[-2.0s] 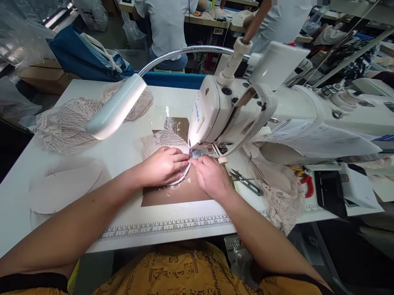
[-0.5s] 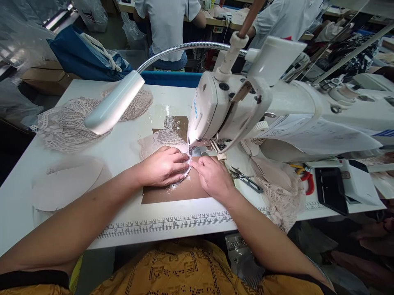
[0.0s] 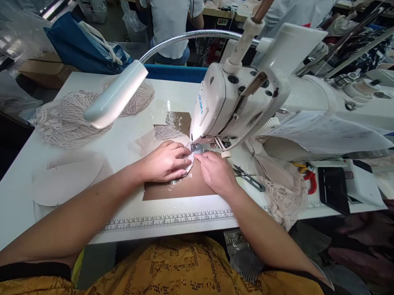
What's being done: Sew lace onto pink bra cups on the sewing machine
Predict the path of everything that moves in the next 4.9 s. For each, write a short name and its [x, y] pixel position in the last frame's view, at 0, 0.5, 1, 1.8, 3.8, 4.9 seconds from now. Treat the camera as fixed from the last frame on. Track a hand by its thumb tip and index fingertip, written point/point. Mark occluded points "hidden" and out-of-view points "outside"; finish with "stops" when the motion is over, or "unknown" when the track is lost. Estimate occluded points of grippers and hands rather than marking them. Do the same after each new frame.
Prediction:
pink bra cup with lace: [164, 145] [163, 143] [162, 142] [160, 140] [143, 138] [143, 138]
pink bra cup with lace: [69, 179] [69, 179] [69, 179] [69, 179] [99, 220] [179, 189]
left hand: [186, 172]/[192, 164] [186, 168]/[193, 159] [187, 167]/[193, 162] [185, 161]/[190, 154] [78, 206]/[92, 196] [180, 167]/[176, 167]
right hand: [204, 162]/[193, 155] [201, 164]/[192, 159] [202, 163]/[191, 157] [201, 162]/[191, 155] [200, 164]/[190, 158] [193, 176]/[194, 180]

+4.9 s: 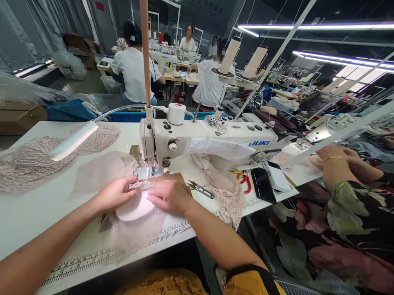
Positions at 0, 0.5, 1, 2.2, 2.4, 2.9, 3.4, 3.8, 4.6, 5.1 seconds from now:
pink bra cup with lace: [137, 210] [135, 204] [141, 205] [138, 209] [139, 209] [138, 206] [138, 201] [135, 194] [133, 194] [132, 190]
left hand: [139, 190]/[137, 191] [129, 179]/[127, 181] unknown
right hand: [150, 196]/[153, 200] [150, 198]/[151, 201] [150, 197]/[152, 202] [154, 191]/[153, 187] [154, 191]/[152, 184] [154, 189]/[153, 183] [155, 187]/[154, 182] [159, 184]/[154, 181] stops

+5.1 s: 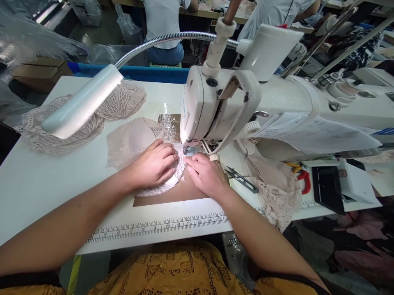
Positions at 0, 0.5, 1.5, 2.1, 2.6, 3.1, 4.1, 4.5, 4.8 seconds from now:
pink bra cup with lace: [164, 170] [163, 170] [164, 167] [163, 159] [162, 153] stops
left hand: [176, 168]/[179, 161] [180, 174]/[188, 165] [176, 167]/[187, 161] [177, 162]/[183, 152] [176, 174]/[183, 162] [173, 162]/[169, 167] [175, 176]/[183, 162] [170, 172]/[181, 167] [167, 174]/[181, 172]
right hand: [190, 166]/[183, 162] [192, 165]/[185, 159] [191, 165]/[185, 162] [191, 164]/[183, 157] [194, 166]/[183, 162] [194, 166]/[184, 163] [196, 166]/[185, 157] [192, 173]/[181, 173] [192, 177]/[181, 177]

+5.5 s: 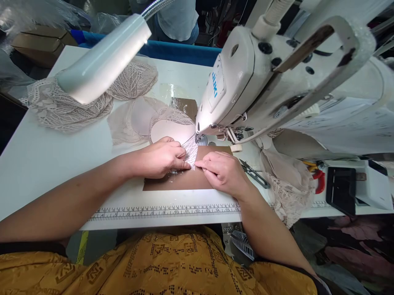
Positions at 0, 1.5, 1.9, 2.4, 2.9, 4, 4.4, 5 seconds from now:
pink bra cup with lace: [174, 140] [171, 131] [171, 128] [170, 129] [173, 148] [172, 142] [171, 142] [169, 137]
left hand: [178, 165]/[191, 169] [184, 154]/[196, 150] [185, 148]/[197, 145] [184, 146]/[195, 141] [185, 155]/[182, 153] [189, 159]/[187, 163] [188, 159]/[186, 163] [187, 156]/[182, 163]
right hand: [207, 167]/[194, 166] [207, 158]/[196, 154] [207, 155]/[197, 146] [208, 155]/[197, 148] [210, 155]/[200, 148] [204, 158]/[196, 148] [204, 159]/[194, 149] [193, 159]/[188, 156]

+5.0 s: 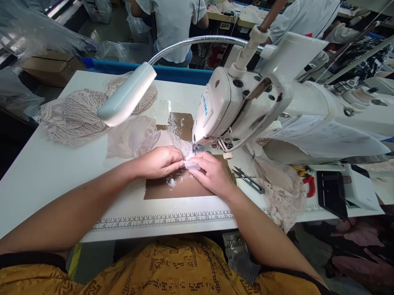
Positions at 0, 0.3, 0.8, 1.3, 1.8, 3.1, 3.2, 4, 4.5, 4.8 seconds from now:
pink bra cup with lace: [169, 147] [169, 148] [171, 152] [171, 145] [170, 142] [176, 187] [174, 185] [170, 192] [170, 206] [169, 206]
black thread snips: [249, 180] [249, 180] [249, 180] [249, 180] [249, 180] [237, 175] [238, 174] [200, 173] [188, 173] [185, 172]
left hand: [186, 164]/[181, 171] [188, 164]/[180, 172] [188, 171]/[193, 161] [188, 165]/[191, 160] [182, 157]/[188, 155] [178, 207]/[191, 196] [177, 182]/[184, 163] [177, 170]/[179, 170] [183, 181]/[169, 187] [183, 182]/[171, 187]
right hand: [191, 167]/[187, 165] [192, 165]/[190, 170] [197, 172]/[195, 175] [197, 170]/[194, 166] [196, 167]/[192, 161] [245, 180]/[236, 170] [244, 179]/[235, 168] [195, 169]/[183, 161] [184, 178]/[178, 172] [182, 175]/[179, 175]

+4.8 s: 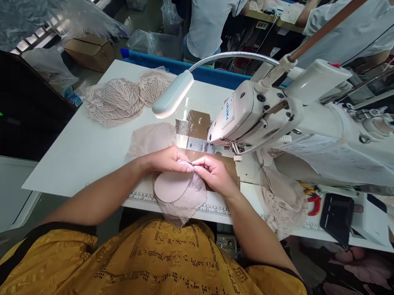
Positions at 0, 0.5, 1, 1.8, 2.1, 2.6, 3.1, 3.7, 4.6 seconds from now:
pink bra cup with lace: [179, 190] [178, 185] [176, 184] [177, 187] [177, 187] [179, 187] [179, 187] [179, 187] [188, 188]
black thread snips: [197, 165] [200, 164] [200, 164] [198, 164] [196, 164] [197, 165] [197, 164] [200, 158] [209, 166]
left hand: [193, 173]/[182, 176] [174, 166]/[178, 161] [180, 166]/[188, 150] [193, 168]/[187, 172] [193, 169]/[179, 170] [191, 168]/[180, 170] [193, 168]/[182, 170] [192, 167]/[190, 169] [176, 172]/[161, 176]
right hand: [194, 167]/[190, 167] [192, 167]/[192, 170] [191, 168]/[193, 170] [195, 169]/[190, 161] [192, 167]/[189, 164] [191, 168]/[188, 163] [193, 167]/[189, 162] [196, 161]/[194, 159] [197, 173]/[201, 173]

